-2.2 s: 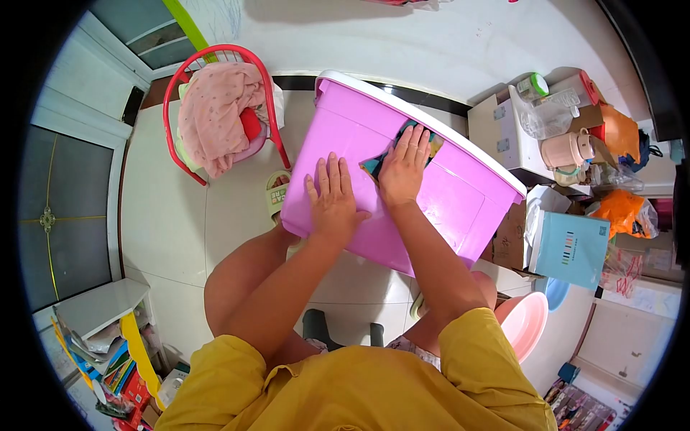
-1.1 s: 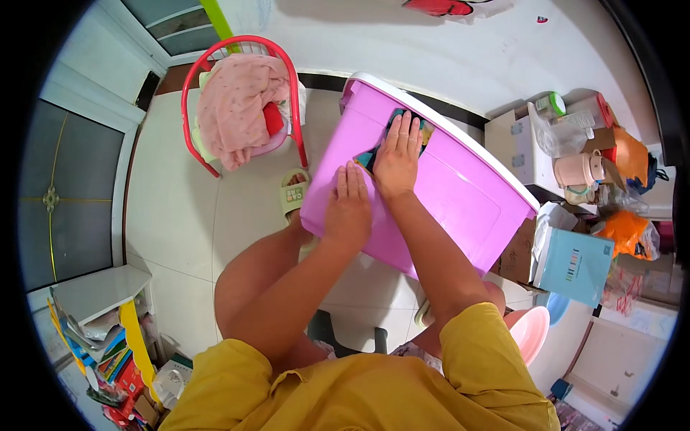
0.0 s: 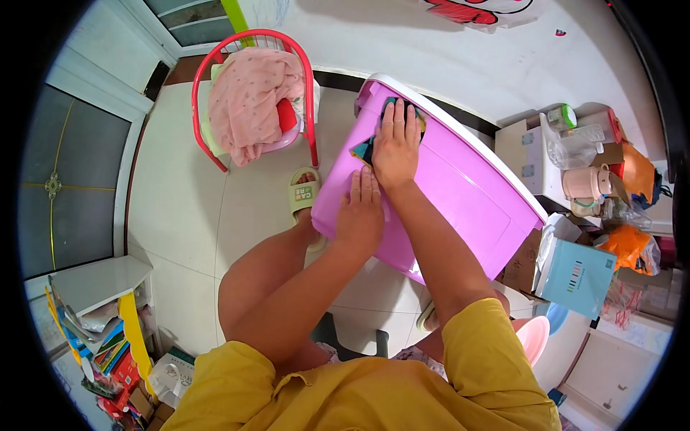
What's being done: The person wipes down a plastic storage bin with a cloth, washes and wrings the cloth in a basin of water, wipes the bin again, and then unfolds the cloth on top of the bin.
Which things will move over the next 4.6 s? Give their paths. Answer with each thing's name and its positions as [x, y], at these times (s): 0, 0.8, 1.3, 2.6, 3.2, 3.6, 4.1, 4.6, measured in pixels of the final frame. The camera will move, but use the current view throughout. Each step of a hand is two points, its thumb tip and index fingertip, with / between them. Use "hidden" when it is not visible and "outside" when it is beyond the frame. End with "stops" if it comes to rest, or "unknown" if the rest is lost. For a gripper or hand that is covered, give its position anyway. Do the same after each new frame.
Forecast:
teal, black and yellow patterned cloth: [392, 130] [377, 129] [374, 132] [396, 158] [417, 168] [428, 175] [445, 187] [456, 195]
left hand: [372, 207]/[369, 173] [363, 216]/[350, 187] [359, 209]/[346, 189] [417, 206]/[398, 161] unknown
right hand: [379, 126]/[392, 101] [359, 129]/[366, 102] [347, 141]/[364, 109] [363, 170]/[384, 135] [386, 178]/[409, 145] [395, 182]/[418, 151] [412, 192]/[437, 163] [422, 199]/[448, 170]

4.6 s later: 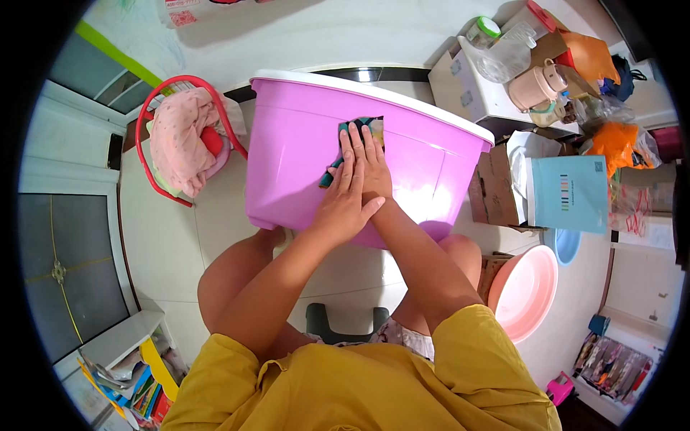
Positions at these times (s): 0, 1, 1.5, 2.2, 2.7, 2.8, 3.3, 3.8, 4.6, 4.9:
teal, black and yellow patterned cloth: [358, 148] [387, 157] [409, 164] [427, 170] [440, 174] [445, 177] [456, 178] [465, 183] [455, 195] [453, 204]
left hand: [381, 197]/[358, 155] [403, 208]/[386, 165] unknown
right hand: [330, 165]/[343, 128] [354, 170]/[376, 134] [378, 175]/[403, 141] [396, 179]/[421, 146] [410, 182]/[436, 152] [414, 182]/[440, 152] [427, 181]/[456, 155] [433, 183]/[464, 159] [429, 194]/[466, 175] unknown

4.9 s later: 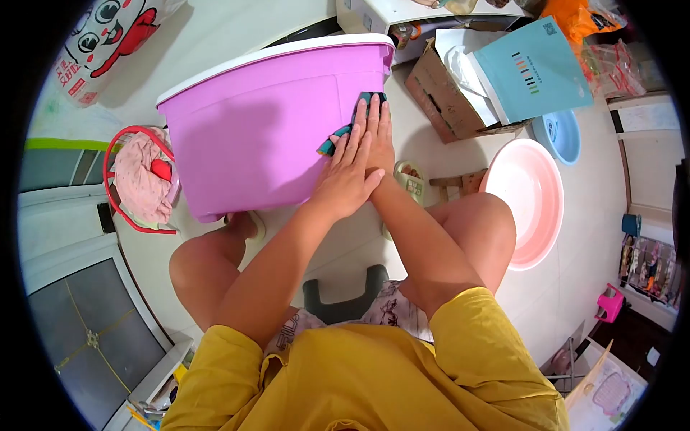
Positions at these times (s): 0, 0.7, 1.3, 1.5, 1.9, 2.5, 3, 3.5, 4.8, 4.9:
teal, black and yellow patterned cloth: [362, 123] [362, 146] [359, 154] [359, 157] [358, 158] [352, 165] [351, 167] [338, 165] [286, 173] [290, 169]

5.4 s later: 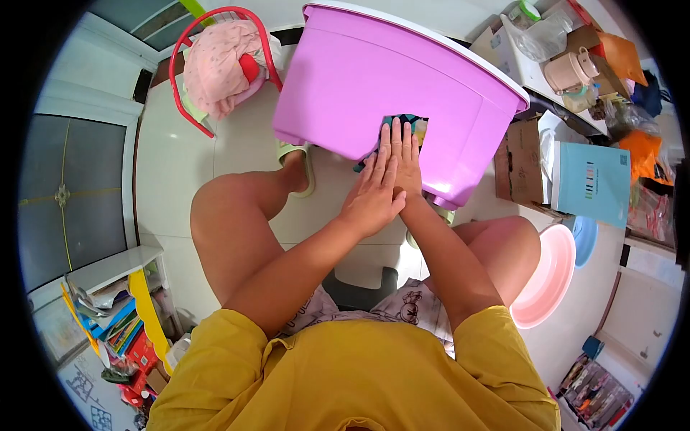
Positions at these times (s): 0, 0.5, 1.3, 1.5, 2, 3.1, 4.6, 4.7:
teal, black and yellow patterned cloth: [399, 141] [386, 135] [373, 129] [369, 127] [359, 123] [321, 109] [278, 106] [276, 109]
left hand: [401, 192]/[390, 155] [391, 188]/[378, 150] [380, 182]/[364, 145] [377, 180]/[362, 143] [365, 174]/[350, 139] [333, 157]/[315, 126] [302, 144]/[277, 121] [299, 146]/[274, 121]
right hand: [372, 154]/[386, 121] [358, 151]/[374, 118] [348, 147]/[360, 112] unknown

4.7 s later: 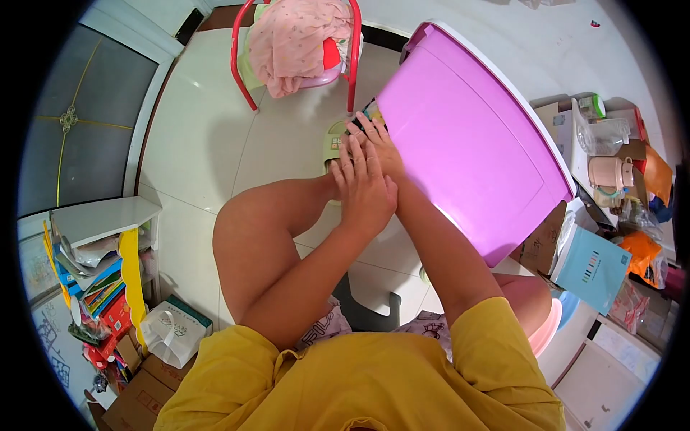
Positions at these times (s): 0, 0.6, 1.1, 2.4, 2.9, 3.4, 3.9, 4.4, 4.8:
teal, black and yellow patterned cloth: [368, 123] [350, 144] [400, 135] [426, 69] [405, 99] [379, 134] [390, 231] [517, 334] [527, 371]
left hand: [384, 175]/[366, 138] [363, 149]/[360, 122] [394, 119]/[389, 104] [409, 80]/[422, 61] [386, 112]/[399, 95] [363, 145]/[374, 129] [374, 197]/[381, 194] [525, 333]/[531, 317] [533, 363]/[542, 362]
right hand: [349, 155]/[343, 132] [347, 160]/[340, 149] [406, 134]/[420, 115] [421, 80]/[426, 60] [395, 119]/[407, 92] [373, 157]/[382, 124] [405, 231]/[396, 217] [521, 335]/[533, 317] [524, 377]/[540, 366]

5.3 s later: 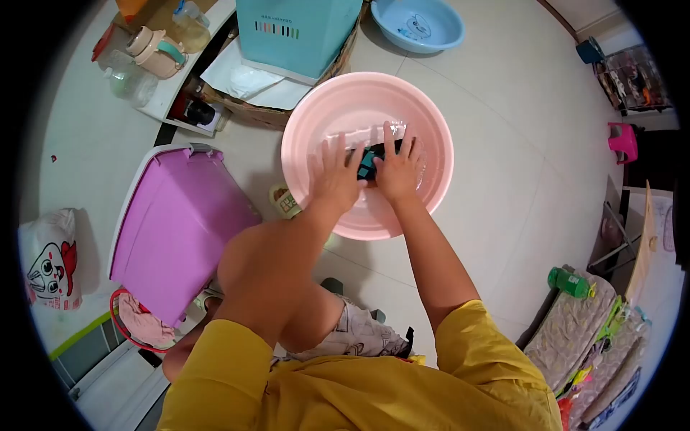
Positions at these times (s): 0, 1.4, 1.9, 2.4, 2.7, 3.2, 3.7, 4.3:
teal, black and yellow patterned cloth: [374, 161] [380, 159] [366, 164] [367, 162] [365, 156] [365, 164] [348, 157] [363, 166]
left hand: [358, 178]/[357, 141] [358, 167]/[357, 148] [360, 175]/[353, 170] [337, 169]/[333, 147] [357, 173]/[356, 151] [353, 172]/[354, 150] [344, 135]/[357, 139] [346, 166]/[341, 138]
right hand: [382, 158]/[389, 124] [393, 151]/[413, 145] [377, 172]/[378, 148] [394, 159]/[390, 145] [384, 155]/[383, 152] [384, 157]/[386, 142] [347, 148]/[348, 155] [375, 155]/[384, 154]

